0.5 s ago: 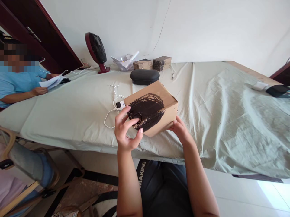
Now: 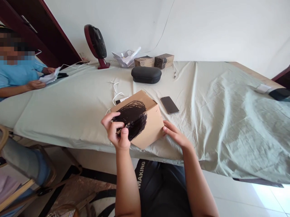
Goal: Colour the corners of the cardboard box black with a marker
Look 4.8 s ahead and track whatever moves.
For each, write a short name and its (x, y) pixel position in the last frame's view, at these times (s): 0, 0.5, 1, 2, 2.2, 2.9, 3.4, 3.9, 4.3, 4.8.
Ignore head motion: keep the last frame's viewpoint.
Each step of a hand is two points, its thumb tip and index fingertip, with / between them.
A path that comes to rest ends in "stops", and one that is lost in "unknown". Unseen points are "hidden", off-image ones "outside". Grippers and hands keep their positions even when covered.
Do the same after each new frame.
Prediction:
cardboard box with blackened corner: (137, 119) (118, 119) (123, 114) (126, 113) (125, 114) (125, 112) (126, 113) (127, 112) (129, 111) (131, 112)
black marker: hidden (140, 104) (142, 100) (152, 90) (147, 92) (150, 102) (149, 100) (154, 88) (161, 69) (153, 83)
black marker cap: hidden (139, 99) (138, 97) (148, 79) (143, 88) (146, 99) (146, 97) (149, 100) (149, 100) hidden
left hand: (127, 129)/(126, 129) (111, 131)/(110, 132) (117, 128)/(116, 128) (117, 130)/(118, 126) (117, 129)/(117, 127) (119, 128)/(118, 126) (118, 127)/(118, 126) (119, 127)/(118, 126) (124, 125)/(122, 124) (129, 125)/(126, 123)
right hand: (162, 127)/(157, 123) (154, 121)/(152, 120) (143, 102)/(143, 103) (148, 83)/(148, 88) (147, 92)/(146, 96) (149, 103)/(149, 105) (148, 100)/(147, 102) unknown

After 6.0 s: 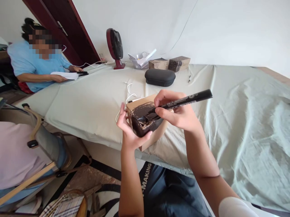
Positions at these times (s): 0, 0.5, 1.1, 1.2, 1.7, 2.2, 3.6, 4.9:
cardboard box with blackened corner: (147, 119) (152, 117) (147, 119) (147, 119) (148, 120) (147, 122) (147, 118) (147, 112)
black marker: (181, 102) (174, 151) (164, 151) (167, 146) (179, 113) (181, 110) (159, 162) (149, 146)
left hand: (153, 131)/(129, 113) (156, 133)/(127, 106) (150, 139)/(127, 109) (150, 140)/(127, 109) (145, 142)/(123, 111) (144, 143)/(121, 111) (145, 134)/(122, 110) (138, 123)/(125, 109)
right hand: (155, 111)/(160, 111) (157, 135)/(159, 141) (151, 140)/(154, 148) (153, 136)/(155, 144) (164, 116)/(165, 119) (161, 111)/(165, 114) (144, 143)/(145, 147) (141, 132)/(136, 130)

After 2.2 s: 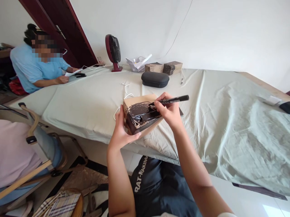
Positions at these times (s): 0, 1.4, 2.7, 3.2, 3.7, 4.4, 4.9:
cardboard box with blackened corner: (143, 115) (143, 112) (143, 106) (143, 106) (142, 108) (141, 109) (132, 108)
black marker: (170, 101) (153, 143) (145, 131) (150, 119) (165, 99) (174, 107) (166, 108)
left hand: (140, 133)/(120, 105) (142, 126)/(121, 105) (136, 116)/(124, 103) (145, 119)/(127, 103) (146, 126)/(126, 102) (143, 124)/(120, 103) (137, 119)/(114, 108)
right hand: (154, 102)/(158, 105) (141, 129)/(141, 133) (138, 119)/(134, 119) (143, 109)/(140, 108) (152, 98)/(154, 100) (158, 106)/(160, 110) (166, 107)/(163, 102)

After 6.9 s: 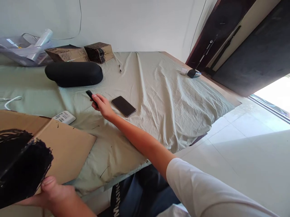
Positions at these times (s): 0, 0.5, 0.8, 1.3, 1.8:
cardboard box with blackened corner: hidden (33, 153) (37, 148) (62, 137) (56, 137)
black marker: (94, 101) (99, 107) (103, 109) (113, 112) hidden
black marker cap: (89, 93) (96, 98) (102, 101) (114, 105) hidden

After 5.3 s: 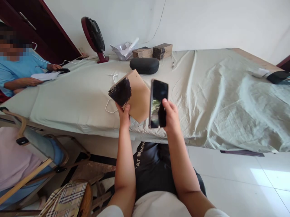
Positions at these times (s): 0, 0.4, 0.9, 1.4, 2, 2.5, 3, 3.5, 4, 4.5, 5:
cardboard box with blackened corner: (131, 96) (126, 90) (132, 89) (153, 90) (150, 91) (150, 99) (149, 100) (152, 99) (154, 99) (151, 92) (158, 92)
black smartphone: (159, 104) (179, 110) (182, 104) (185, 100) stops
left hand: (129, 102)/(121, 97) (127, 104)/(118, 98) (131, 103)/(121, 96) (130, 103)/(123, 95) (114, 102)/(126, 102) (112, 100)/(124, 101) (115, 100)/(124, 98) (132, 103)/(128, 95) (135, 106)/(129, 96) (136, 111)/(134, 106) (138, 112)/(137, 104)
right hand: (163, 98)/(159, 102) (179, 109)/(182, 103) (168, 103)/(169, 100) (166, 103)/(169, 94) (169, 104)/(170, 89) (171, 106)/(169, 92) (175, 101)/(172, 94) unknown

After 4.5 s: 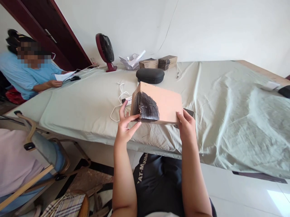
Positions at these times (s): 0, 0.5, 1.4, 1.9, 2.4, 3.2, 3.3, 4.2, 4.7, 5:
cardboard box with blackened corner: (157, 104) (165, 105) (167, 111) (168, 109) (168, 119) (161, 113) (161, 112) (158, 104) (147, 108) (147, 112)
left hand: (142, 123)/(140, 118) (144, 125)/(143, 116) (149, 121)/(140, 102) (148, 120)/(136, 102) (145, 120)/(141, 104) (152, 117)/(140, 107) (155, 123)/(142, 106) (133, 115)/(140, 107) (141, 110)/(132, 100) unknown
right hand: (179, 110)/(176, 106) (185, 111)/(187, 102) (194, 109)/(185, 109) (199, 109)/(190, 107) (192, 119)/(189, 113) (184, 115)/(182, 112) (181, 116)/(180, 110) (182, 113)/(178, 110) (165, 121)/(166, 110) (163, 116)/(162, 120)

